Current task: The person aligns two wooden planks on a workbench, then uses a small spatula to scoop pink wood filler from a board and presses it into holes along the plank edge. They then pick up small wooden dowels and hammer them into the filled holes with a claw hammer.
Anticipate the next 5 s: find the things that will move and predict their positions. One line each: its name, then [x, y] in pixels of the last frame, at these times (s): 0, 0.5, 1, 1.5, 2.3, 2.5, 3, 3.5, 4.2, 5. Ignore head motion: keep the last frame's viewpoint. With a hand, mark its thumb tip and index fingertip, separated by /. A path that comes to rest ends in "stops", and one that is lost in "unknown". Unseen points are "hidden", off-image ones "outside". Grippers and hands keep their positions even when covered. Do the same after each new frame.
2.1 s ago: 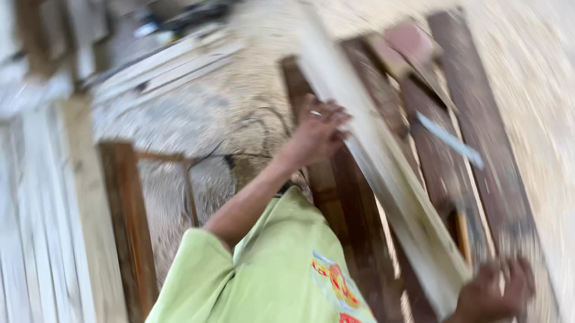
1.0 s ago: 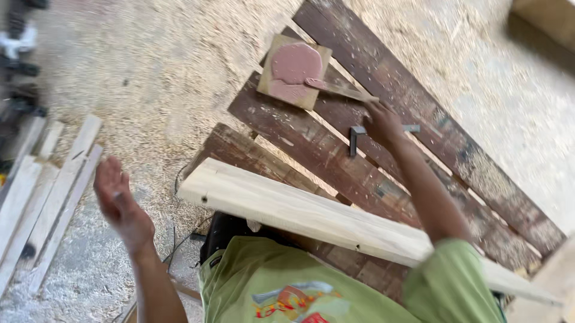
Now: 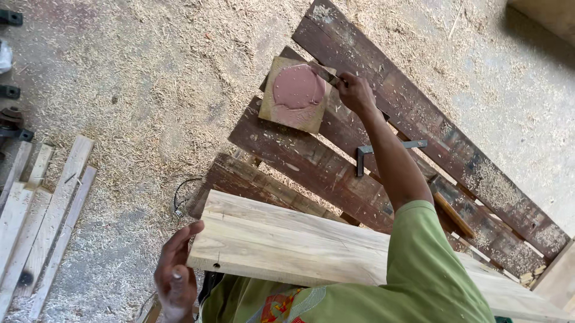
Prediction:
pale wooden plank with drilled edge holes: [355, 258] [351, 255] [403, 281] [433, 269] [422, 260] [421, 258] [420, 259] [417, 259] [406, 260] [413, 262]
narrow filler spatula with wooden handle: [336, 81] [298, 87] outside outside [521, 322] outside outside outside outside outside
left hand: [179, 267]/[185, 229] [162, 280]/[160, 241] [313, 291]/[316, 253] [404, 295]/[420, 261] [386, 271]/[392, 249] [386, 271]/[392, 250] [389, 274]/[395, 254] [385, 275]/[394, 256] [389, 280]/[394, 265] [401, 287]/[404, 274]
right hand: [330, 77]/[330, 75] [304, 80]/[303, 88] outside outside outside outside outside outside outside outside

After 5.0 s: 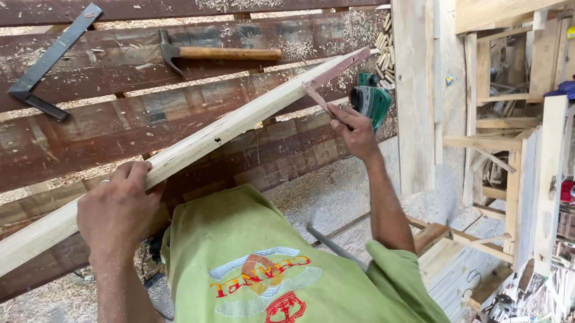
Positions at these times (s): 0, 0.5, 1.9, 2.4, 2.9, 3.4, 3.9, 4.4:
pale wooden plank with drilled edge holes: [211, 137] [214, 136] [215, 138] [212, 138] [211, 137] [190, 149] [15, 232] outside
narrow filler spatula with wooden handle: [327, 108] [326, 108] [297, 145] [368, 85] [378, 79] [294, 136] [2, 168] outside
left hand: [153, 187]/[143, 173] [158, 188]/[147, 174] [145, 196]/[144, 176] [138, 196]/[140, 176] [166, 181]/[142, 170] [149, 190]/[137, 175] outside outside
right hand: [333, 118]/[330, 102] [331, 121]/[326, 104] [314, 145]/[308, 128] [364, 102]/[373, 83] [368, 94]/[374, 78] [296, 154]/[296, 130] [28, 187]/[12, 175] outside

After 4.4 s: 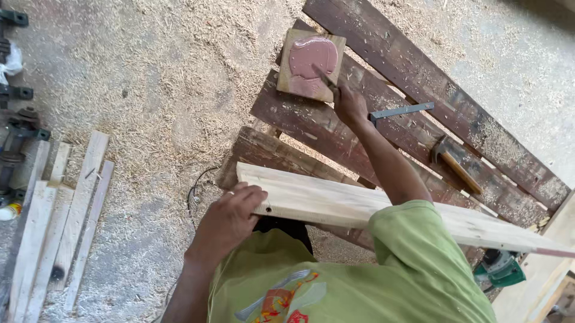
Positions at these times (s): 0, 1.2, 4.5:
pale wooden plank with drilled edge holes: [364, 208] [405, 225] [328, 195]
narrow filler spatula with wooden handle: [331, 84] [383, 95] [504, 270]
left hand: [255, 217]/[262, 196] [245, 210]/[253, 191] [204, 191]/[218, 176]
right hand: [334, 72]/[339, 76] [397, 111]/[394, 128] [499, 282]/[510, 269]

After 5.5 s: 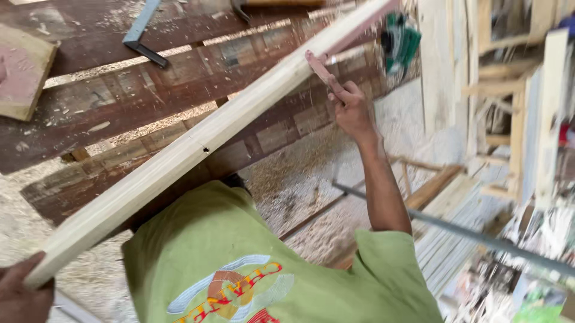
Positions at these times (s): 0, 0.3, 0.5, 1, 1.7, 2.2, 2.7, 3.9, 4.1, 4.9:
pale wooden plank with drilled edge holes: [205, 137] [221, 129] [225, 127] [227, 129] [147, 137] [133, 153] [217, 130] [215, 133] [219, 131] [221, 132]
narrow filler spatula with wooden handle: [331, 83] [324, 91] [339, 100] [330, 94] [39, 38] [28, 90] [289, 74] [346, 69] [306, 117] [330, 83]
left hand: [55, 277]/[48, 258] [70, 269]/[61, 253] [85, 279]/[82, 257] [84, 295]/[85, 257] [62, 272]/[56, 251] [63, 268]/[61, 249] [69, 274]/[70, 245] [73, 264]/[60, 246] [71, 265]/[58, 252] [70, 271]/[63, 248]
right hand: [332, 98]/[325, 80] [326, 102]/[329, 82] [336, 105]/[334, 94] [332, 103]/[333, 94] [60, 36]/[72, 30] [15, 84]/[34, 84] [285, 89]/[273, 74] [338, 87]/[335, 72] [310, 120]/[307, 104] [325, 106]/[316, 103]

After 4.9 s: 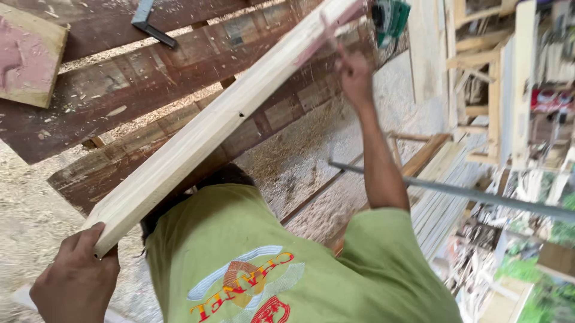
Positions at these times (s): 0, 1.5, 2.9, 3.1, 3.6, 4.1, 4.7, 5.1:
pale wooden plank with drilled edge holes: [235, 106] [139, 124] [226, 112] [226, 109] [229, 107] stops
narrow filler spatula with wooden handle: [339, 48] outside [311, 95] [307, 99] [277, 113] [289, 116] [263, 120] [276, 128]
left hand: [108, 249]/[98, 227] [103, 242]/[92, 223] [96, 249]/[87, 231] [96, 246]/[87, 230] [98, 249]/[88, 230] [103, 249]/[93, 228] [95, 255]/[94, 227] [100, 254]/[99, 226]
right hand: [334, 73]/[327, 69] outside [307, 111]/[309, 93] [302, 106]/[295, 87] [284, 123]/[280, 106] [293, 119]/[280, 104] [273, 133]/[270, 113] [275, 138]/[264, 122]

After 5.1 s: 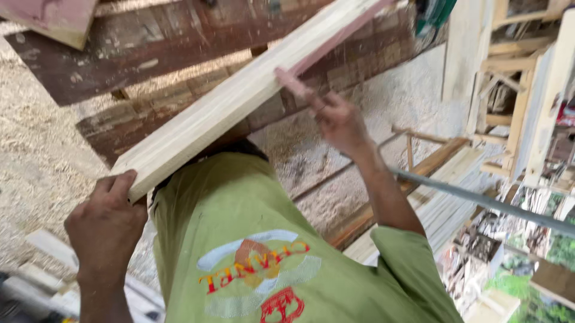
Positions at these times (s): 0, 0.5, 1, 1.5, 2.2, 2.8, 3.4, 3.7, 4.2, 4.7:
pale wooden plank with drilled edge holes: [274, 70] [274, 67] [262, 63] [227, 70] [192, 74] [195, 85] [267, 75] [269, 75] [273, 70] [267, 76]
narrow filler spatula with wooden handle: [314, 100] [342, 82] [340, 86] [263, 6] outside outside [299, 111] [271, 123] [303, 116] [260, 131]
left hand: [133, 201]/[134, 173] [132, 204]/[134, 176] [135, 205]/[134, 177] [140, 196]/[138, 179] [144, 194]/[133, 173] [138, 190]/[132, 175] [130, 213]/[123, 179] [128, 210]/[123, 178] [130, 205]/[123, 175] [134, 209]/[124, 179]
right hand: [310, 111]/[304, 92] [339, 90]/[334, 73] [332, 109]/[328, 94] [272, 23]/[253, 17] outside outside [295, 115]/[291, 104] [275, 137]/[286, 119] [296, 126]/[288, 109] [266, 144]/[268, 124]

